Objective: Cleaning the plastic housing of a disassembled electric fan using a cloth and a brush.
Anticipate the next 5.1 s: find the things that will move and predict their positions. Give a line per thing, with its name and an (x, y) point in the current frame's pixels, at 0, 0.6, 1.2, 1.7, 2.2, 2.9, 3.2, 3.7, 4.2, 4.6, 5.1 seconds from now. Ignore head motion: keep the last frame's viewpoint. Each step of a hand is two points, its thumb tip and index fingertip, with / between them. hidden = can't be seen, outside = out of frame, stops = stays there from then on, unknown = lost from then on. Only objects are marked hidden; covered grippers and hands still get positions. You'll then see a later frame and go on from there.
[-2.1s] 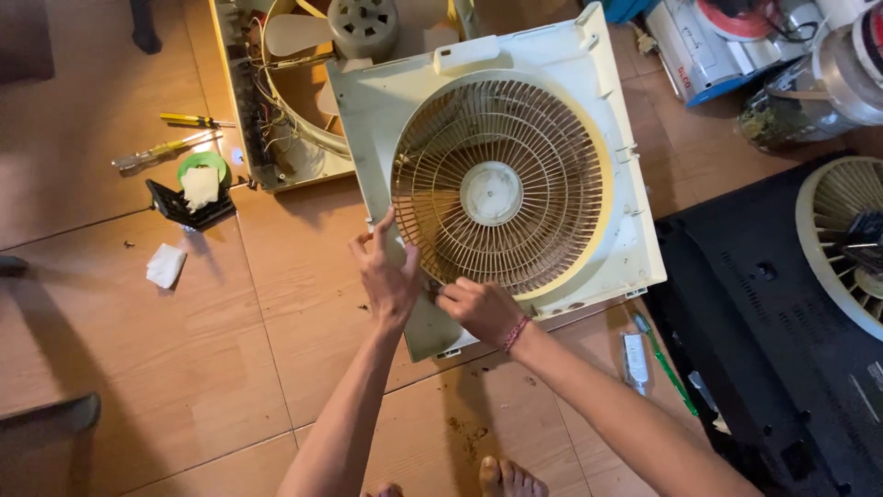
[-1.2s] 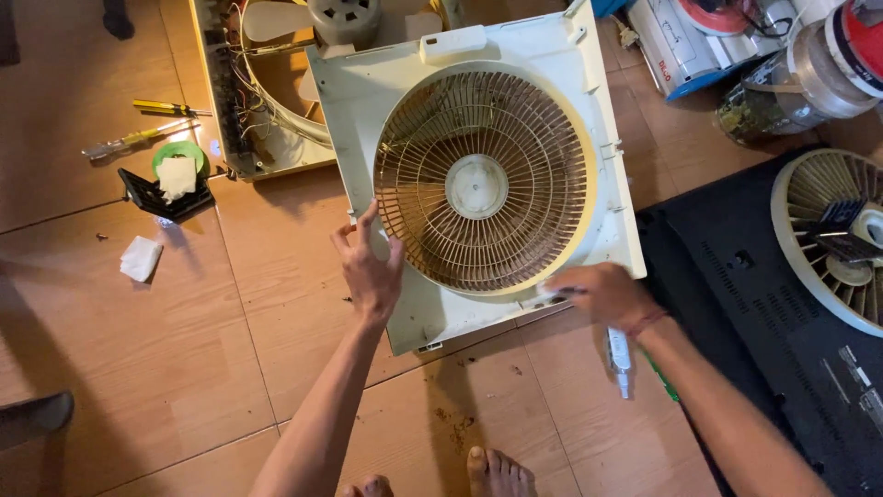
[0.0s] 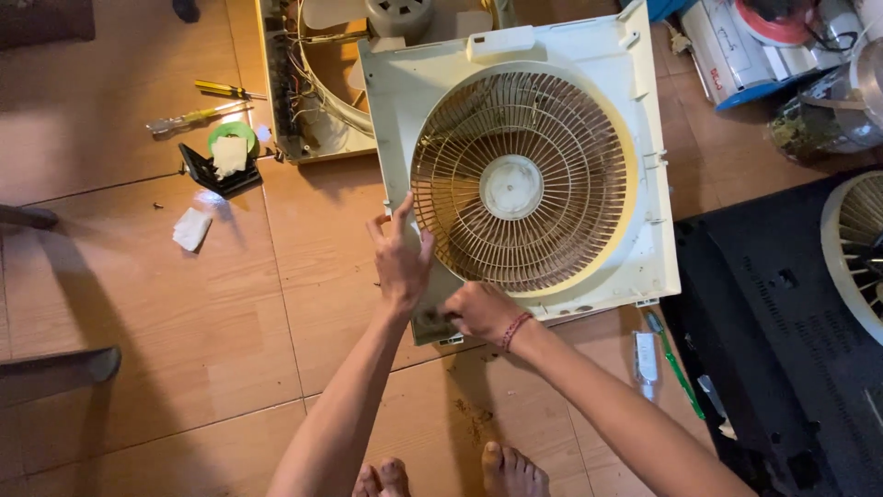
small crumpled white cloth: (444, 316) (521, 304) (491, 312) (505, 300) (433, 317) (452, 305) (468, 314) (536, 279) (547, 306) (609, 293) (622, 246)
right hand: (458, 320)/(453, 317) (549, 303)/(539, 303) (510, 309)/(502, 316) (524, 303)/(517, 297) (446, 329)/(448, 333) (467, 319)/(465, 311) (497, 321)/(489, 317) (574, 287)/(557, 294) (567, 310)/(560, 309) (630, 290)/(622, 296) (633, 260)/(621, 256)

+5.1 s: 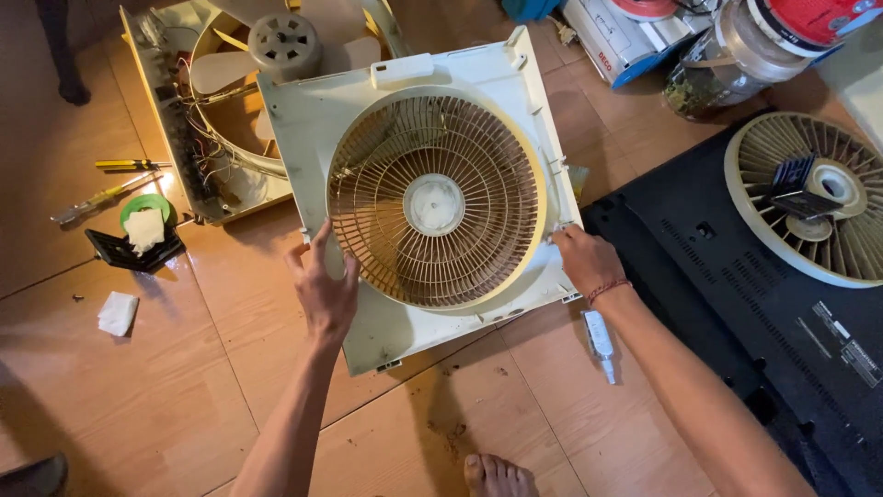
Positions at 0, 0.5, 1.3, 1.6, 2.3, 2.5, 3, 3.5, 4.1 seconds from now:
small crumpled white cloth: (555, 235) (560, 257) (564, 266) (575, 256) (545, 265) (554, 259) (552, 257) (568, 233) (557, 254)
right hand: (567, 246)/(556, 245) (578, 255)/(580, 258) (582, 269)/(578, 276) (577, 252)/(575, 247) (546, 276)/(543, 272) (561, 274)/(558, 266) (547, 258)/(547, 252) (556, 238)/(553, 230) (552, 259)/(554, 260)

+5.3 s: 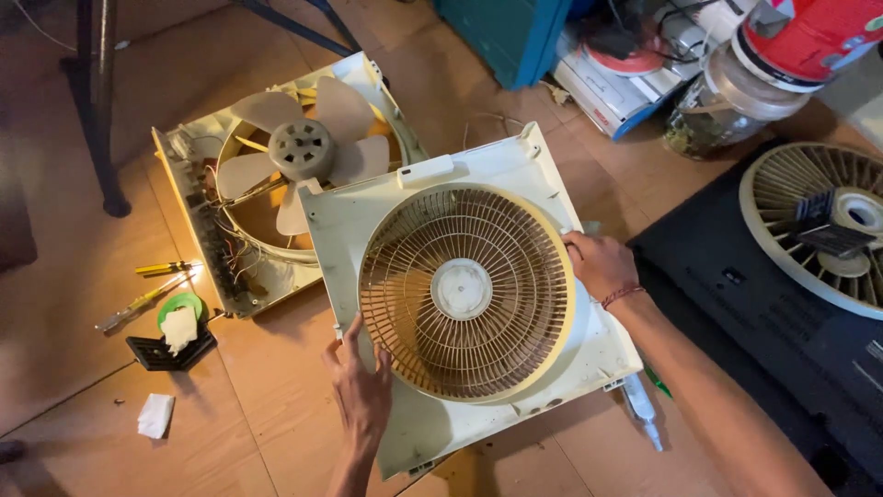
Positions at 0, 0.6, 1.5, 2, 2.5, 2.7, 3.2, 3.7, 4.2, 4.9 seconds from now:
small crumpled white cloth: (568, 244) (588, 299) (585, 294) (578, 254) (603, 311) (606, 296) (611, 305) (595, 310) stops
right hand: (572, 248)/(566, 243) (591, 318)/(588, 280) (597, 308)/(590, 275) (580, 263)/(573, 222) (613, 322)/(591, 287) (612, 308)/(602, 289) (603, 313)/(599, 304) (609, 312)/(595, 305) (605, 318)/(600, 315) (598, 317)/(597, 308)

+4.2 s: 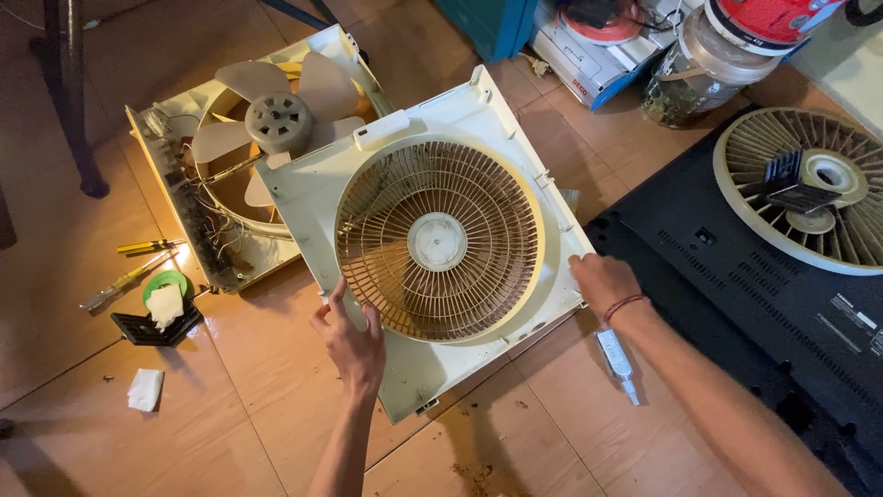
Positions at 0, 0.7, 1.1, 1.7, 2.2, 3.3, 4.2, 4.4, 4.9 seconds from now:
small crumpled white cloth: (578, 268) (580, 265) (577, 266) (548, 285) (553, 270) (535, 291) (544, 281) (551, 261) (546, 294)
right hand: (586, 277)/(582, 275) (578, 275)/(578, 267) (578, 272)/(577, 266) (550, 286)/(546, 288) (555, 272)/(553, 270) (531, 302)/(529, 297) (540, 295)/(540, 285) (548, 272)/(545, 260) (550, 305)/(543, 299)

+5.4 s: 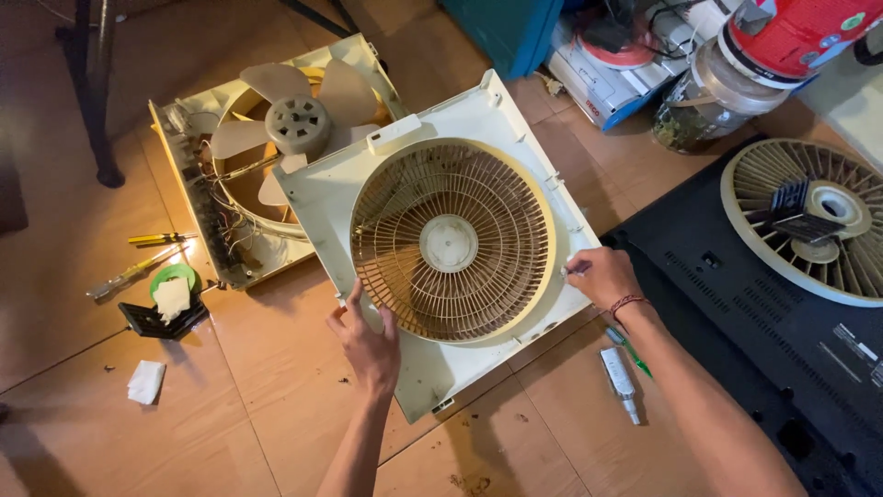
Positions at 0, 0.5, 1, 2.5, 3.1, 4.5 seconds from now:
small crumpled white cloth: (570, 271) (566, 300) (561, 316) (581, 289) (565, 292) (306, 197)
left hand: (383, 311)/(358, 278) (384, 311)/(360, 278) (383, 312)/(363, 277) (384, 310)/(360, 276) (383, 309)/(358, 278) (340, 311)/(347, 298)
right hand: (573, 280)/(569, 272) (572, 311)/(566, 309) (567, 318)/(561, 327) (582, 293)/(578, 285) (568, 293)/(560, 291) (310, 200)/(299, 197)

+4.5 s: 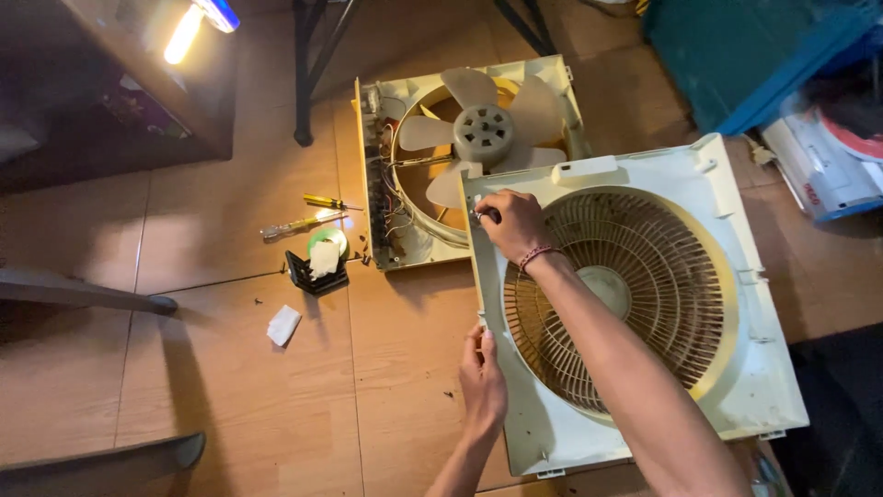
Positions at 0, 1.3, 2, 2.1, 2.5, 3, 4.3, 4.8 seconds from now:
small crumpled white cloth: (483, 213) hidden (491, 312) (488, 322) (504, 377) (487, 314) (508, 377) (509, 373)
right hand: (486, 217)/(477, 211) (497, 313)/(494, 310) (494, 314)/(486, 276) (501, 333)/(484, 295) (517, 378)/(495, 343) (498, 311)/(484, 284) (503, 379)/(504, 363) (516, 365)/(515, 371)

